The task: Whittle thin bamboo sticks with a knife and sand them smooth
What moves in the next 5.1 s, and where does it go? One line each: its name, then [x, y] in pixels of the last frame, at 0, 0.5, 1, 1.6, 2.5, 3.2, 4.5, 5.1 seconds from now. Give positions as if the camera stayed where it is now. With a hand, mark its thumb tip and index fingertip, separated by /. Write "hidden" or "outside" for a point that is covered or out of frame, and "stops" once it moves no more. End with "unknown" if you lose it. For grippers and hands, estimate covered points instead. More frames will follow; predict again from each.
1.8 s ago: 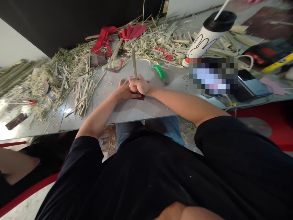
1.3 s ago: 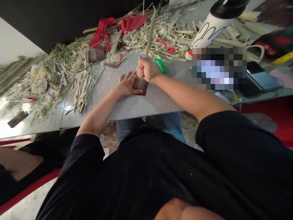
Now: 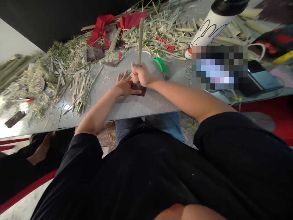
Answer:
thin green bamboo stick: [140, 50] [149, 49] [137, 51] [147, 49] [136, 51] [145, 46] [137, 48] [153, 42]
right hand: [126, 58]/[139, 72] [129, 56]/[141, 73] [126, 58]/[139, 76] [129, 57]/[140, 74] [126, 60]/[139, 74] [129, 57]/[140, 73] [131, 51]/[141, 68] [134, 49]/[142, 66]

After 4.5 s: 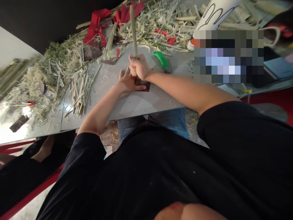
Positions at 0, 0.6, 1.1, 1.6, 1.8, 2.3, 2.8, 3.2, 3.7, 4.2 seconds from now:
thin green bamboo stick: [135, 42] [152, 35] [138, 43] [142, 40] [139, 45] [143, 43] [141, 44] [139, 44] [147, 42] [138, 44]
right hand: [129, 46]/[140, 64] [131, 43]/[141, 62] [130, 48]/[140, 66] [127, 50]/[139, 67] [130, 47]/[139, 66] [130, 51]/[138, 71] unknown

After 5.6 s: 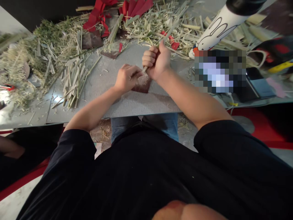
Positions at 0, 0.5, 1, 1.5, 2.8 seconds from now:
thin green bamboo stick: [162, 42] [165, 36] [152, 30] [153, 39] [150, 51]
left hand: [144, 71]/[140, 76] [141, 72]/[136, 74] [136, 74]/[135, 74] [132, 75]/[132, 76] [131, 75]/[131, 77]
right hand: [169, 24]/[155, 53] [172, 16]/[155, 50] [131, 42]/[140, 57] [174, 74]/[173, 75] [225, 94]/[228, 99]

